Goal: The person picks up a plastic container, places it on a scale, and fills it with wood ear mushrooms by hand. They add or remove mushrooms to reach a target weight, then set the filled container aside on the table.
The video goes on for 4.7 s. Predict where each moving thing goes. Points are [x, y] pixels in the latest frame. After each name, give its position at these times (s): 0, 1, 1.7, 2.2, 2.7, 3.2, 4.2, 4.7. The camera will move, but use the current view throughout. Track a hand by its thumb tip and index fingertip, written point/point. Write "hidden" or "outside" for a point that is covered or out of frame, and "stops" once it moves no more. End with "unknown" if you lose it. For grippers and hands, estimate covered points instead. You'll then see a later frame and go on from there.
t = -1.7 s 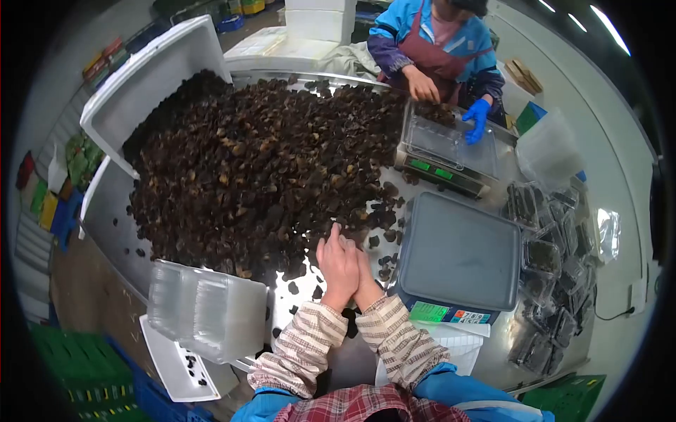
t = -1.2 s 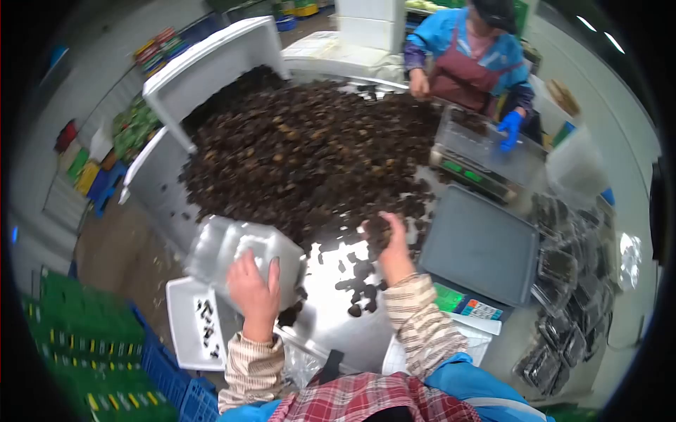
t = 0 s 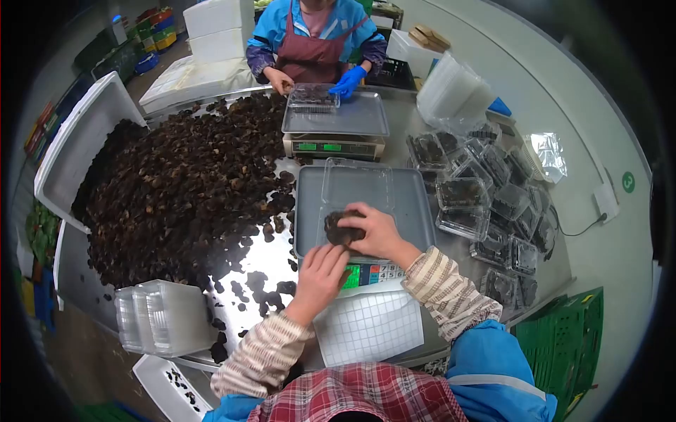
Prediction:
handful of wood ear mushrooms: [342, 227] [349, 215] [349, 215] [349, 215] [349, 215] [349, 215] [353, 214] hidden
left hand: [341, 273]/[341, 261] [258, 279]/[253, 273] [290, 227]/[285, 221] [278, 229]/[272, 222] [339, 175]/[344, 169] [231, 245]/[226, 240] [319, 231]/[320, 228] [214, 278]/[200, 268]
right hand: [349, 240]/[341, 220] [398, 232]/[409, 217] [436, 259]/[440, 250] [375, 170]/[374, 154] [373, 178]/[373, 173] [402, 172]/[405, 174] [391, 238]/[393, 218] [272, 272]/[279, 238]

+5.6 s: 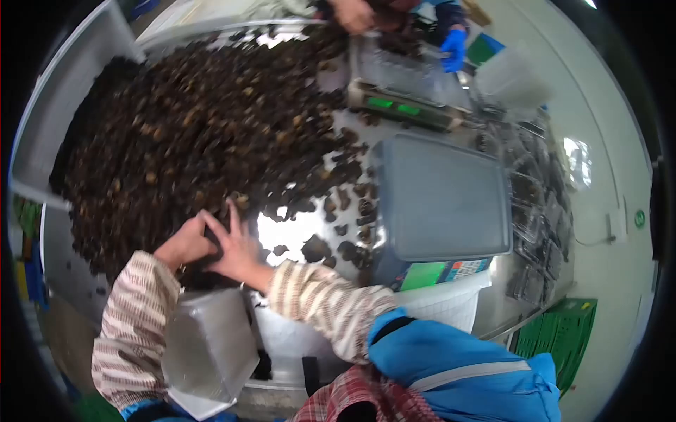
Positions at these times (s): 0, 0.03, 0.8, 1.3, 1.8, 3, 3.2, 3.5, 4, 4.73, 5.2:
clear plastic clamshell container: hidden hidden [175, 362] [174, 358] [408, 164] [455, 193] [455, 193] [455, 193] [455, 193] [448, 213] [541, 206]
handful of wood ear mushrooms: [211, 248] [211, 242] [297, 233] [459, 208] [500, 189] [455, 220] [459, 217] [448, 215] [448, 215] [453, 211] [543, 203]
left hand: [214, 249]/[212, 218] [216, 247]/[216, 218] [223, 365]/[221, 376] [212, 362]/[218, 373] [424, 257]/[426, 257] [465, 225]/[479, 207] [479, 230]/[491, 206] [384, 237]/[375, 226] [374, 250]/[366, 242] [425, 238]/[424, 229] [472, 266]/[468, 252]
right hand: [215, 267]/[204, 211] [216, 260]/[206, 209] [293, 246]/[293, 245] [471, 230]/[467, 222] [515, 217]/[514, 193] [513, 277]/[521, 262] [511, 290]/[518, 276] [516, 279]/[518, 269] [511, 175]/[498, 178] [488, 250]/[481, 226] [536, 236]/[533, 216]

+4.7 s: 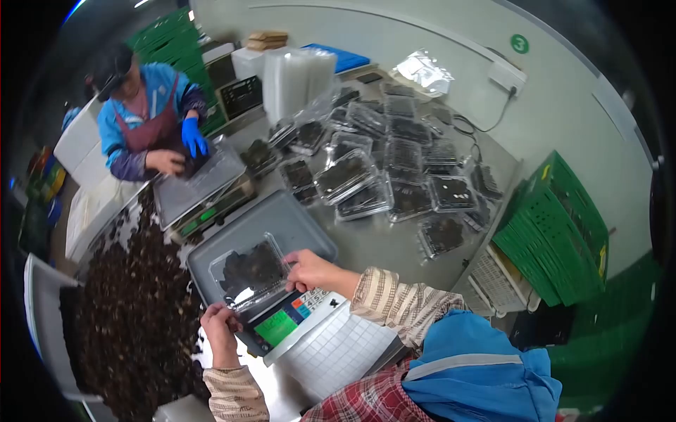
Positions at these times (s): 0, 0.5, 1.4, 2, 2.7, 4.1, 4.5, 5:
clear plastic clamshell container: [251, 274] [323, 193] hidden hidden hidden hidden hidden hidden
handful of wood ear mushrooms: [251, 271] [318, 191] hidden hidden hidden hidden hidden hidden
clear plastic clamshell container: hidden outside outside [134, 367] [225, 268] [248, 255] [257, 276] [270, 252]
handful of wood ear mushrooms: hidden hidden [164, 336] [184, 279] [238, 286] [256, 279] [253, 276] [265, 251]
left hand: [231, 310]/[230, 303] [250, 316]/[242, 308] outside [168, 366]/[170, 374] [229, 340]/[211, 336] [237, 294]/[220, 282] [234, 315]/[229, 307] [249, 290]/[243, 277]
right hand: [293, 280]/[287, 260] [317, 235]/[316, 213] [174, 353]/[165, 349] [162, 290]/[162, 278] [260, 302]/[220, 291] [246, 207]/[252, 212] [285, 256]/[275, 248] [312, 252]/[307, 227]

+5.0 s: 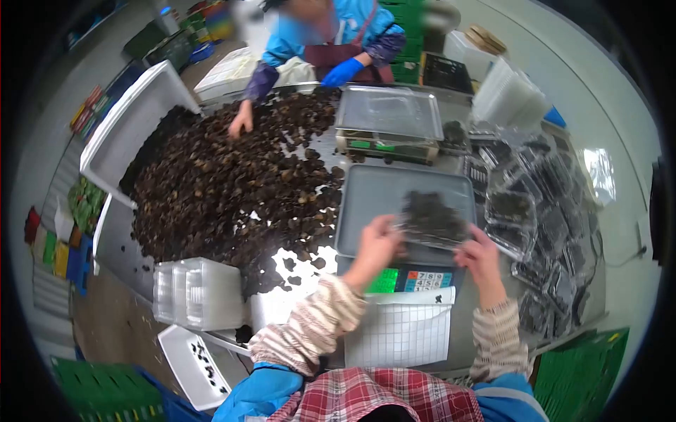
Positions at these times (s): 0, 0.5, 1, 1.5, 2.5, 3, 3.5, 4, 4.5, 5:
clear plastic clamshell container: [182, 293] [182, 293] [182, 293] [182, 293] [157, 246] [396, 203] [392, 208] stops
handful of wood ear mushrooms: hidden hidden [273, 226] [283, 220] [353, 246] [387, 229] [393, 230] stops
left hand: [400, 237]/[398, 222] [269, 262]/[243, 255] [262, 224]/[265, 219] [268, 210]/[261, 209] [181, 271]/[184, 272] [377, 269]/[383, 254] [315, 284]/[299, 261] [304, 238]/[302, 234] [350, 225]/[346, 210] [290, 256]/[282, 241]
right hand: [465, 248]/[470, 226] [288, 244]/[299, 218] [269, 218]/[276, 209] [281, 220]/[281, 215] [351, 231]/[349, 212] [389, 246]/[379, 224] [440, 238]/[445, 225] [436, 264]/[441, 256] [435, 239]/[437, 234] [442, 181]/[439, 189]

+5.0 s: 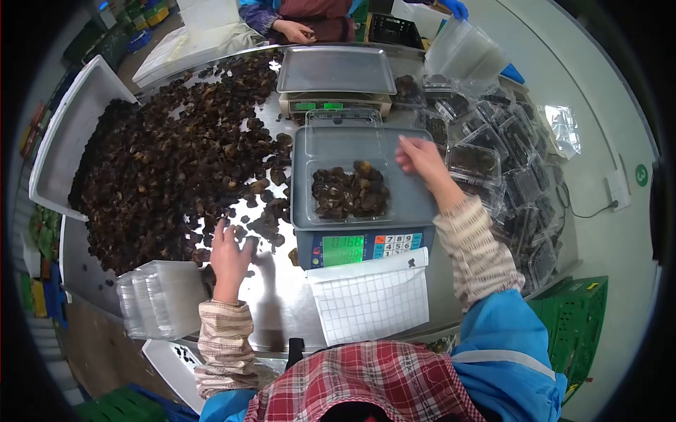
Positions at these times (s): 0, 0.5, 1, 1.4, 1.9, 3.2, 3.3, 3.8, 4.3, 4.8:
clear plastic clamshell container: [346, 169] [348, 195] [450, 161] hidden hidden hidden hidden hidden hidden hidden
handful of wood ear mushrooms: [350, 192] [348, 191] [450, 156] hidden hidden hidden hidden hidden hidden hidden
clear plastic clamshell container: hidden hidden hidden [132, 305] [134, 292] [355, 169] [360, 166] [352, 171] stops
handful of wood ear mushrooms: hidden hidden hidden hidden [214, 160] [353, 181] [351, 194] stops
left hand: [245, 239]/[233, 224] [303, 216]/[308, 218] [393, 208]/[387, 187] [205, 275]/[187, 265] [181, 306]/[172, 303] [339, 235]/[340, 228] [348, 236]/[346, 226] [331, 218]/[320, 212] [304, 201]/[298, 189] [302, 195]/[295, 185]
right hand: [401, 137]/[397, 145] [399, 211]/[392, 189] [475, 205]/[474, 188] [230, 212]/[250, 176] [196, 181]/[201, 154] [355, 195]/[338, 181] [361, 209]/[341, 200] [361, 186]/[339, 167] [337, 152]/[333, 148] [371, 148]/[362, 137]

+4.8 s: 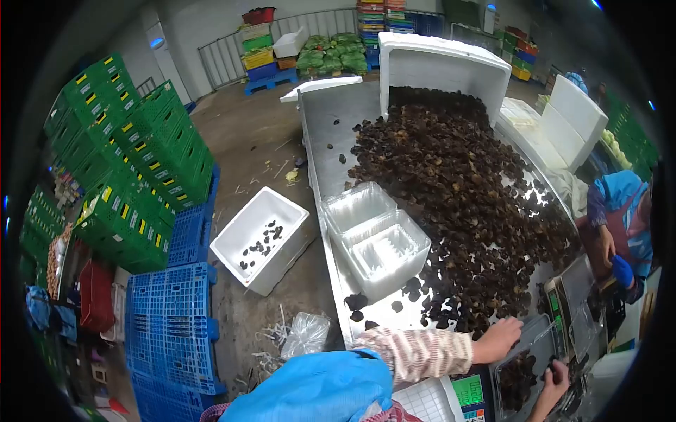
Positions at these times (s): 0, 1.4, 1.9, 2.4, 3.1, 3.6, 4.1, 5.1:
small clump of wood ear mushrooms: hidden [449, 374] [448, 366] [445, 309] hidden hidden hidden hidden
left hand: [509, 345]/[514, 337] [460, 359]/[455, 373] [448, 348]/[456, 360] [457, 294]/[460, 295] [476, 303]/[476, 295] [438, 367]/[438, 356] [430, 349]/[429, 342] [497, 361]/[501, 353]
right hand: [548, 372]/[554, 362] [513, 393]/[528, 382] [430, 385]/[443, 368] [446, 408]/[457, 400] [542, 387]/[544, 383] [533, 403]/[541, 395] [545, 364]/[544, 358] [508, 412]/[527, 399]

